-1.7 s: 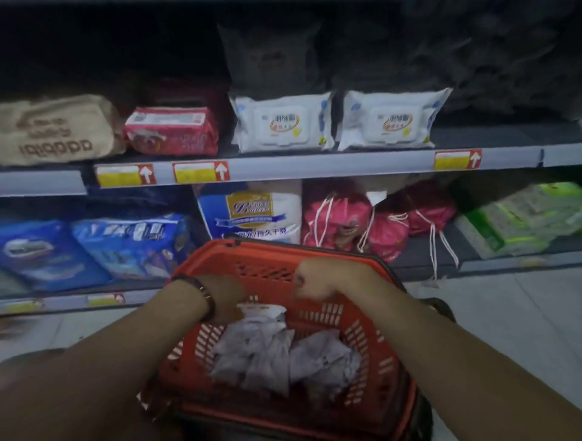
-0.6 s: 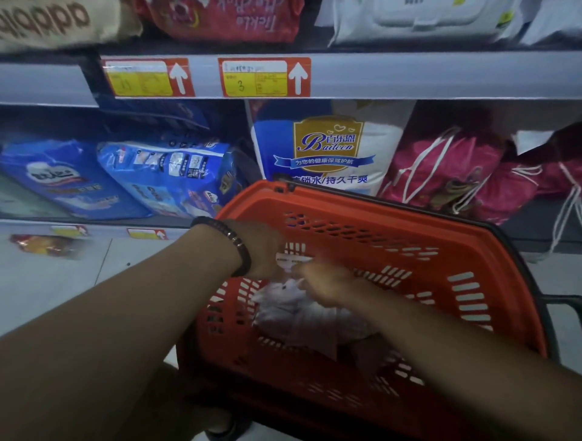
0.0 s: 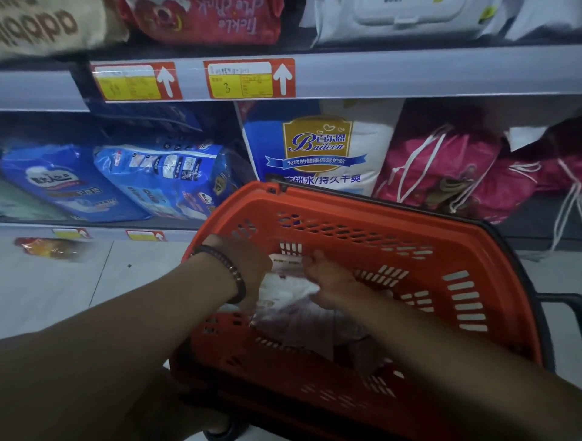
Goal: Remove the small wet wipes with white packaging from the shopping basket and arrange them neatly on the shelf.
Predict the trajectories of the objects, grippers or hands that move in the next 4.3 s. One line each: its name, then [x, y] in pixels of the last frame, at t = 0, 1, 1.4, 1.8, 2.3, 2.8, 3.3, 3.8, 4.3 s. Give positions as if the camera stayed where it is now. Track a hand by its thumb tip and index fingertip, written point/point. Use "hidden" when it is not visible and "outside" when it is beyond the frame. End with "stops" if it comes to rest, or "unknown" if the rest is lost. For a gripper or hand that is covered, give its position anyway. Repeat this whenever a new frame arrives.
small white wet wipes pack: hidden [402, 275] [473, 233] [468, 245] outside outside outside outside outside
small white wet wipes pack: [282, 293] [273, 256] [316, 223] [328, 241] [431, 217] outside outside outside outside
left hand: [253, 302]/[261, 276] [269, 282]/[268, 246] [338, 218]/[331, 232] [417, 166]/[398, 216] [580, 114]/[581, 98] outside outside outside outside
right hand: [312, 293]/[307, 263] [405, 257]/[464, 282] [533, 220]/[490, 244] [524, 224]/[513, 259] outside outside outside outside outside

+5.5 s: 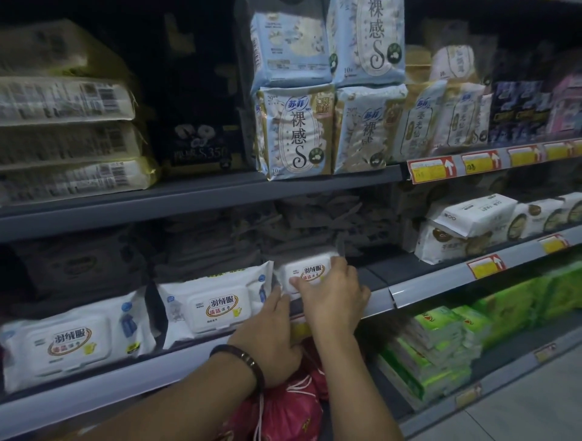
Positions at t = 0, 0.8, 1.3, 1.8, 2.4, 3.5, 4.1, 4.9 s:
small white wet wipes pack: [307, 271] [321, 268] [321, 268] [321, 268] [321, 268] [321, 268] [321, 268] hidden
small white wet wipes pack: hidden outside outside outside outside outside outside [315, 275]
small white wet wipes pack: hidden outside outside hidden hidden outside outside [187, 414]
left hand: [305, 337]/[291, 286] outside outside outside outside outside outside [181, 424]/[177, 381]
right hand: [291, 277]/[332, 261] outside outside outside outside outside outside/[167, 420] [283, 284]/[347, 269]

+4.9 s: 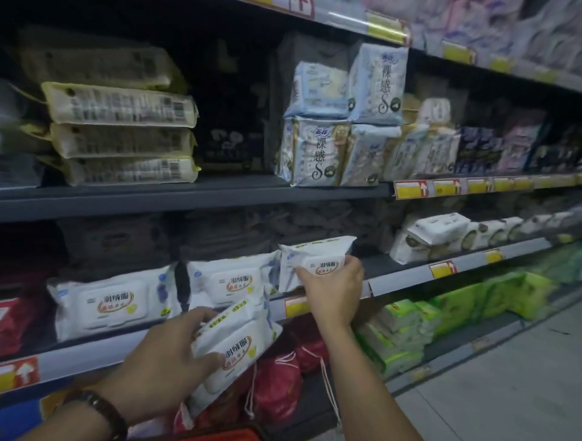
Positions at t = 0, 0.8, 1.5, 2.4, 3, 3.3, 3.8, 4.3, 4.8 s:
small white wet wipes pack: [232, 347] [308, 295] [381, 272] [352, 238] [354, 234] hidden hidden hidden hidden
left hand: [228, 353]/[228, 324] [305, 294]/[304, 283] [335, 287]/[342, 274] [315, 300]/[319, 285] [304, 355]/[317, 337] outside outside outside outside
right hand: [293, 266]/[341, 259] [316, 282]/[328, 269] [368, 284]/[401, 258] [346, 250]/[366, 240] [337, 334]/[338, 328] outside outside outside outside

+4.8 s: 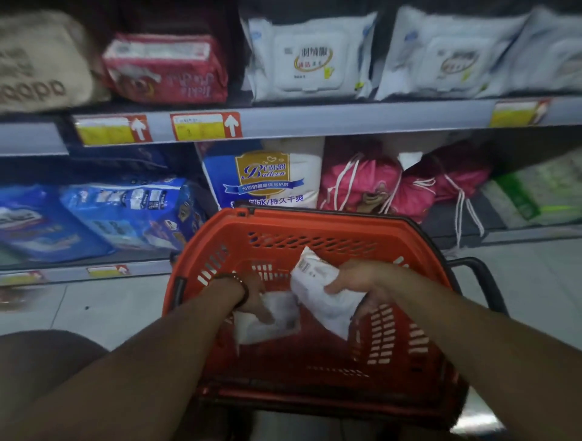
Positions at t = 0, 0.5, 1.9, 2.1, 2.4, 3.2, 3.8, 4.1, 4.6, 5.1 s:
small white wet wipes pack: [325, 291] [355, 190] [364, 173] [371, 169] [383, 170] outside outside outside hidden hidden
small white wet wipes pack: [268, 318] [284, 249] [308, 174] [306, 168] [309, 164] [462, 140] [522, 128] [536, 123] outside outside
left hand: [277, 329]/[260, 305] [296, 238]/[296, 243] [311, 158]/[325, 146] [330, 166]/[324, 162] [314, 158]/[306, 114] [521, 143]/[531, 83] [579, 116]/outside outside outside outside
right hand: [328, 292]/[329, 290] [377, 217]/[381, 192] [350, 220]/[384, 134] [359, 213]/[395, 127] [379, 199]/[409, 125] outside outside outside outside outside

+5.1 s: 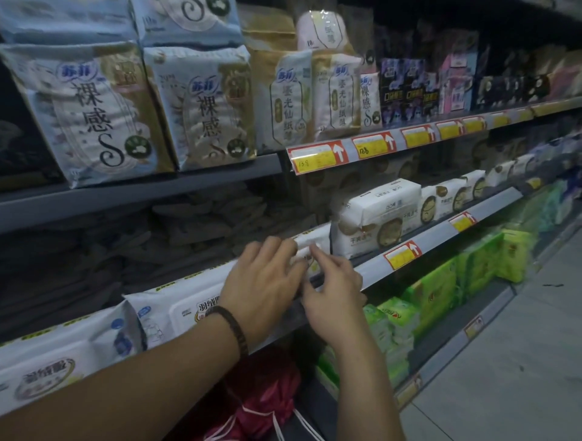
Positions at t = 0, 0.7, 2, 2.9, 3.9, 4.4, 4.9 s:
left hand: [295, 284]/[296, 265] [313, 317]/[302, 263] outside/[77, 396] outside outside unknown
right hand: [302, 275]/[311, 241] [312, 295]/[300, 255] [129, 394]/[128, 344] outside outside unknown

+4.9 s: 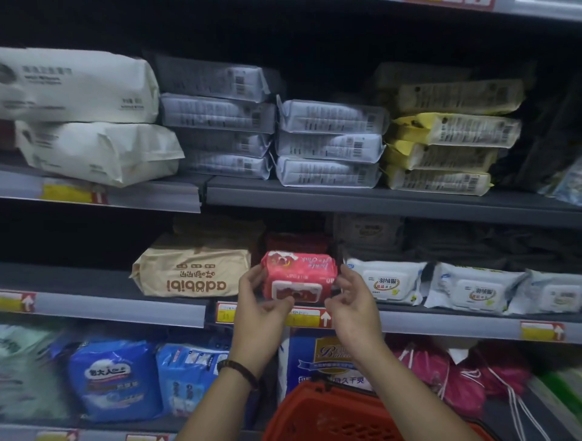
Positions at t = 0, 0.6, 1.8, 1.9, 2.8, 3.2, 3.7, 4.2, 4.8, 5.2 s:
beige adabibi wipes pack: [193, 270] [193, 270] [193, 270] [193, 270] [193, 270] [193, 270] [194, 269] [190, 269] [112, 246] [112, 246]
left hand: [290, 303]/[268, 270] [302, 309]/[287, 273] [293, 275]/[276, 260] [286, 290]/[276, 268] [267, 297]/[256, 277] [174, 295]/[126, 281] [166, 283]/[135, 251] [170, 312]/[136, 250] [123, 263]/[106, 242] [48, 139]/outside
right hand: [328, 306]/[337, 268] [308, 308]/[316, 280] [313, 288]/[328, 273] [306, 287]/[323, 273] [305, 306]/[319, 292] [226, 300]/[232, 276] [222, 284]/[243, 253] [212, 316]/[233, 256] [135, 244]/[148, 214] [70, 151]/[115, 137]

